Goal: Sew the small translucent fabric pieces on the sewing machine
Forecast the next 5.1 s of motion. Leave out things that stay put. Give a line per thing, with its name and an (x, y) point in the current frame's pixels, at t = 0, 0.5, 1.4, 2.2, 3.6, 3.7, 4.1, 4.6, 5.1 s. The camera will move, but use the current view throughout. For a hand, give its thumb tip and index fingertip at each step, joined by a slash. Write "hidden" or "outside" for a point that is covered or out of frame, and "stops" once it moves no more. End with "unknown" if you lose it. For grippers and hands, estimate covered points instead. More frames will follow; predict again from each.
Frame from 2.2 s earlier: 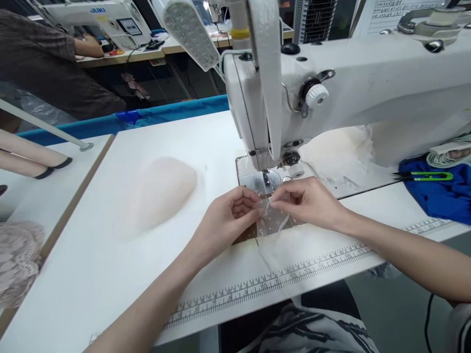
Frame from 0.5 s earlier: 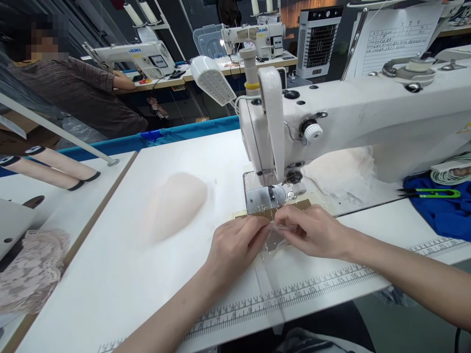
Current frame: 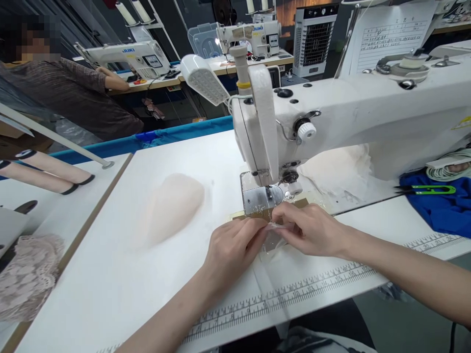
translucent fabric piece: (273, 245) (276, 249) (280, 252) (283, 224) (278, 217) (279, 217) (279, 216) (283, 216) (285, 205)
left hand: (265, 228)/(267, 230) (268, 232)/(272, 234) (275, 236)/(274, 244) (274, 234)/(280, 221) (273, 222)/(279, 207) (274, 221)/(278, 208) (273, 219)/(276, 205) (273, 221)/(279, 207) (273, 206)/(279, 208)
right hand: (279, 229)/(276, 224) (283, 233)/(277, 230) (283, 224)/(284, 229) (283, 206)/(279, 209) (283, 207)/(274, 196) (283, 207)/(274, 196) (284, 205)/(275, 195) (284, 226)/(283, 216) (283, 213)/(283, 203)

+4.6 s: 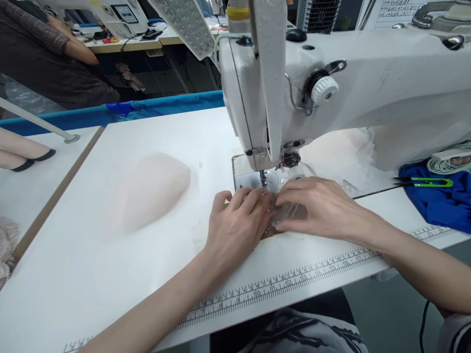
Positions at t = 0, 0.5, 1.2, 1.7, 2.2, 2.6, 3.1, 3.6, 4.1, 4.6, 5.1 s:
translucent fabric piece: (278, 204) (281, 193) (273, 199) (271, 203) (270, 202) (267, 196) (266, 195) (265, 194) (264, 192) (264, 192) (267, 189)
left hand: (267, 209)/(273, 194) (268, 193)/(273, 196) (262, 201)/(268, 203) (262, 214)/(272, 203) (260, 210)/(271, 201) (256, 201)/(268, 192) (259, 207)/(268, 197) (258, 205)/(267, 195) (258, 202)/(267, 194) (259, 200)/(266, 191) (261, 203)/(263, 190)
right hand: (279, 214)/(278, 204) (278, 201)/(278, 190) (275, 194)/(272, 196) (281, 200)/(278, 206) (282, 199)/(278, 206) (281, 190)/(274, 194) (276, 197)/(270, 193) (275, 196)/(270, 193) (275, 196)/(271, 191) (275, 194)/(272, 189) (270, 199)/(273, 185)

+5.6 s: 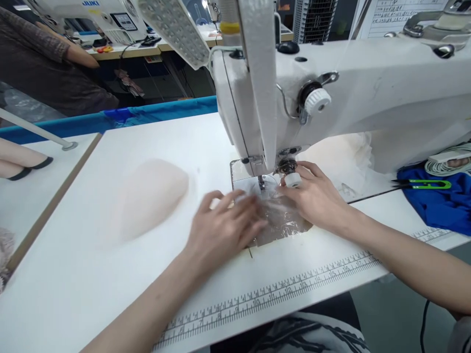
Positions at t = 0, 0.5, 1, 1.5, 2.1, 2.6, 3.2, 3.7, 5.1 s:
translucent fabric piece: (269, 201) (259, 197) (267, 194) (259, 191) (255, 192) (258, 193) (268, 191) (262, 192) (259, 190)
left hand: (257, 214)/(257, 203) (251, 205)/(252, 189) (265, 216)/(266, 196) (270, 219)/(268, 196) (270, 218)/(268, 196) (255, 214)/(266, 210) (268, 195)/(264, 190) (261, 218)/(270, 204) (260, 221)/(268, 208)
right hand: (297, 189)/(280, 193) (285, 201)/(273, 204) (286, 199)/(272, 198) (287, 198)/(272, 195) (286, 199)/(271, 191) (281, 196)/(268, 199) (270, 188)/(267, 188) (276, 206)/(271, 206) (272, 208)/(268, 201)

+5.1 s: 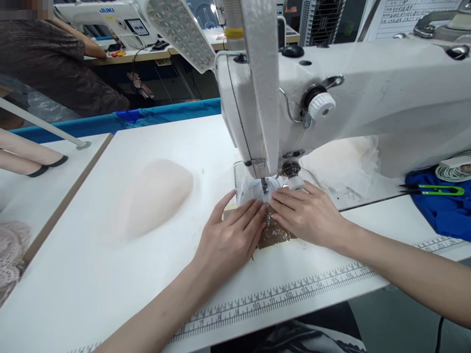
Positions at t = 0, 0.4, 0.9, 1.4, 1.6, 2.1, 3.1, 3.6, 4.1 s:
translucent fabric piece: (261, 193) (260, 193) (260, 195) (192, 279) hidden (51, 231) (125, 208) (152, 193) (152, 193)
left hand: (262, 223)/(271, 210) (261, 218)/(269, 205) (257, 206)/(260, 191) (220, 229)/(229, 242) (174, 253)/(197, 254) (78, 182)/(102, 188) unknown
right hand: (274, 211)/(271, 203) (272, 209)/(271, 199) (275, 204)/(273, 195) (266, 222)/(244, 208) (192, 264)/(197, 276) (139, 189)/(144, 191) (197, 186)/(181, 175) (340, 182)/(321, 174) (342, 171)/(321, 165)

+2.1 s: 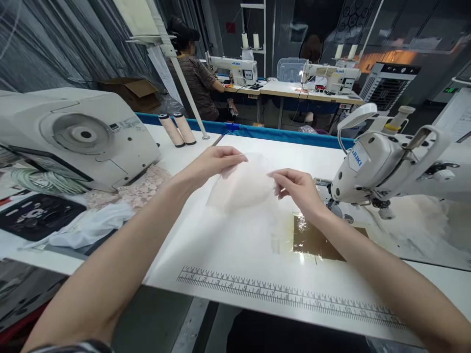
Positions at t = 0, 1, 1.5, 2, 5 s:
right hand: (274, 176)/(269, 178) (284, 187)/(277, 175) (409, 226)/(388, 213) (408, 218)/(388, 206) unknown

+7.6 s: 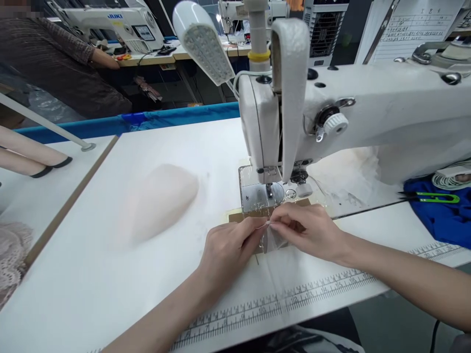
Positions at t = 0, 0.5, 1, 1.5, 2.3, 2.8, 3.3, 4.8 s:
translucent fabric piece: (274, 247) (274, 249) (274, 249) (276, 256) (274, 258) (277, 257) (276, 259) (279, 264)
left hand: (262, 226)/(264, 228) (262, 227)/(262, 231) (263, 228)/(262, 231) (263, 231)/(260, 235) (263, 237)/(265, 242) (265, 237)/(265, 242) (262, 237)/(264, 242) (272, 243)/(272, 248)
right hand: (275, 224)/(273, 226) (274, 225)/(272, 226) (274, 228)/(270, 227) (274, 231)/(268, 229) (277, 236)/(272, 235) (276, 238)/(276, 237) (275, 240)/(274, 238) (278, 247)/(279, 245)

